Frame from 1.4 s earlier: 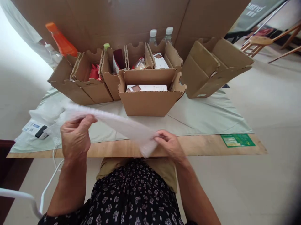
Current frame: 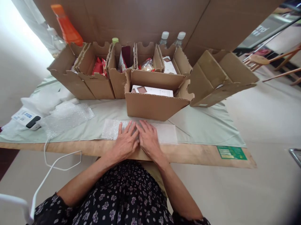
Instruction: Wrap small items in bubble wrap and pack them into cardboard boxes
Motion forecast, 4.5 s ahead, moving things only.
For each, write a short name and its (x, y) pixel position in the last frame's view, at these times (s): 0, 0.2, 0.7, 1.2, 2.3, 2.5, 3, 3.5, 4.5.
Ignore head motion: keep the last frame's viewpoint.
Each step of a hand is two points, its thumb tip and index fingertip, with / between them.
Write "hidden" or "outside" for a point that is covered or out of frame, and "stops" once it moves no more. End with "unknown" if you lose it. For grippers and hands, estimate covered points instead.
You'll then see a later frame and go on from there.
bubble wrap strip: (139, 131) (139, 132) (140, 133) (123, 130) (112, 131) (113, 130) (113, 129) (110, 131) (111, 134)
left hand: (136, 140)/(140, 129) (123, 138)/(124, 127) (112, 131)/(111, 128) (109, 109)/(108, 94) (109, 142)/(108, 127) (110, 139)/(103, 124) (110, 142)/(102, 124) (107, 144)/(110, 140) (107, 145)/(110, 140)
right hand: (142, 133)/(138, 125) (149, 138)/(149, 129) (168, 130)/(169, 130) (134, 159)/(136, 141) (118, 134)/(117, 129) (125, 141)/(126, 128) (124, 146)/(118, 146) (120, 141)/(118, 137) (120, 144)/(116, 139)

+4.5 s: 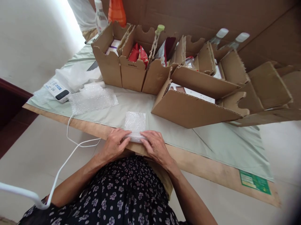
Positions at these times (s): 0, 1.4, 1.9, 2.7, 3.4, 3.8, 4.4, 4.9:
bubble wrap strip: (135, 128) (146, 141) (294, 98) (228, 106) (220, 111) (223, 109) (267, 133) (236, 124)
cardboard box with white carton: (195, 103) (195, 103) (195, 103) (195, 103) (195, 103) (195, 103) (213, 119) (188, 113)
left hand: (128, 137)/(131, 133) (144, 137)/(144, 133) (181, 111)/(196, 93) (181, 106)/(196, 93) (181, 107)/(197, 94) (171, 108)/(172, 82) (179, 135)/(176, 105) (165, 128)/(161, 104)
right hand: (142, 139)/(138, 134) (153, 153)/(155, 135) (298, 115)/outside (237, 105)/(238, 109) (221, 108)/(216, 111) (270, 123)/(259, 121) (233, 148)/(243, 137) (210, 144)/(225, 132)

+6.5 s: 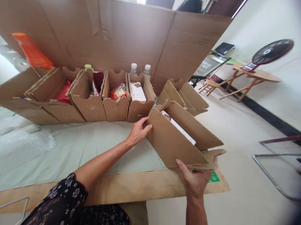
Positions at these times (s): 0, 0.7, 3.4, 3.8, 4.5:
cardboard box with white carton: (181, 139) (177, 130) (164, 101) stops
cardboard box with white carton: (140, 97) (140, 96) (105, 122) stops
left hand: (151, 126)/(152, 119) (139, 106)/(146, 98) (79, 153)/(74, 135) (63, 161)/(65, 146) (63, 166)/(65, 153)
right hand: (174, 157)/(211, 151) (164, 147)/(203, 150) (127, 151)/(133, 146) (41, 147)/(40, 143) outside

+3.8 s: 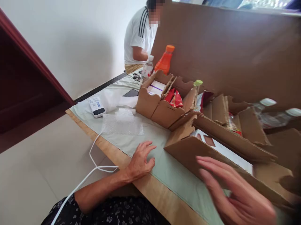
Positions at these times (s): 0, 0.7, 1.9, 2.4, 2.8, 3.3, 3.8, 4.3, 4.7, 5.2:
bubble wrap strip: (112, 99) (109, 94) (197, 219) outside (189, 199) (179, 191) (179, 189) (180, 194) (184, 195) (176, 203)
left hand: (152, 159)/(157, 148) (147, 162)/(153, 153) (169, 176)/(169, 164) (169, 176)/(166, 172) (154, 163)/(154, 146) (164, 191)/(170, 177) (163, 186)/(169, 173) (169, 197)/(177, 183) (152, 168)/(149, 155) (145, 149)/(148, 142)
right hand: (191, 164)/(185, 157) (119, 97)/(111, 87) outside outside outside outside/(218, 217) (184, 197)/(185, 183) (180, 201)/(180, 185) outside outside

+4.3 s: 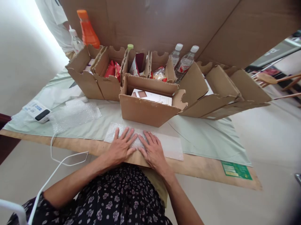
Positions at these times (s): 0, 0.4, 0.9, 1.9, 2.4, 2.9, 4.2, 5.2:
bubble wrap strip: (142, 141) (146, 140) (137, 148) (112, 128) (113, 128) (118, 134) (114, 135) (132, 138)
left hand: (135, 147)/(138, 135) (116, 135)/(113, 127) (105, 124)/(106, 117) (111, 142)/(107, 130) (113, 147)/(109, 135) (112, 148)/(115, 143) (110, 144)/(110, 137) (120, 143)/(118, 135)
right hand: (142, 146)/(141, 136) (184, 151)/(187, 146) (158, 164)/(164, 150) (124, 139)/(127, 129) (125, 146)/(119, 143) (127, 148)/(126, 136) (124, 145)/(119, 141) (138, 144)/(135, 138)

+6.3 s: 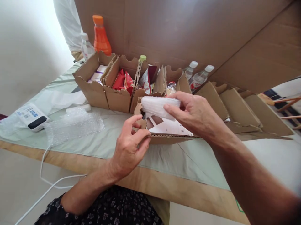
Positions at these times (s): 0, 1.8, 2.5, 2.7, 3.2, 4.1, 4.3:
cardboard box with white carton: (167, 127) (167, 127) (167, 127) (167, 127) (178, 138) (189, 149) (183, 157)
bubble wrap strip: (159, 106) hidden (147, 123) (147, 123) (134, 127) (142, 135) (148, 157)
left hand: (145, 134)/(148, 135) (143, 137)/(147, 135) (145, 137)/(147, 126) (143, 141)/(135, 118) (145, 155)/(137, 130) (151, 176)/(143, 142) (145, 189)/(143, 157)

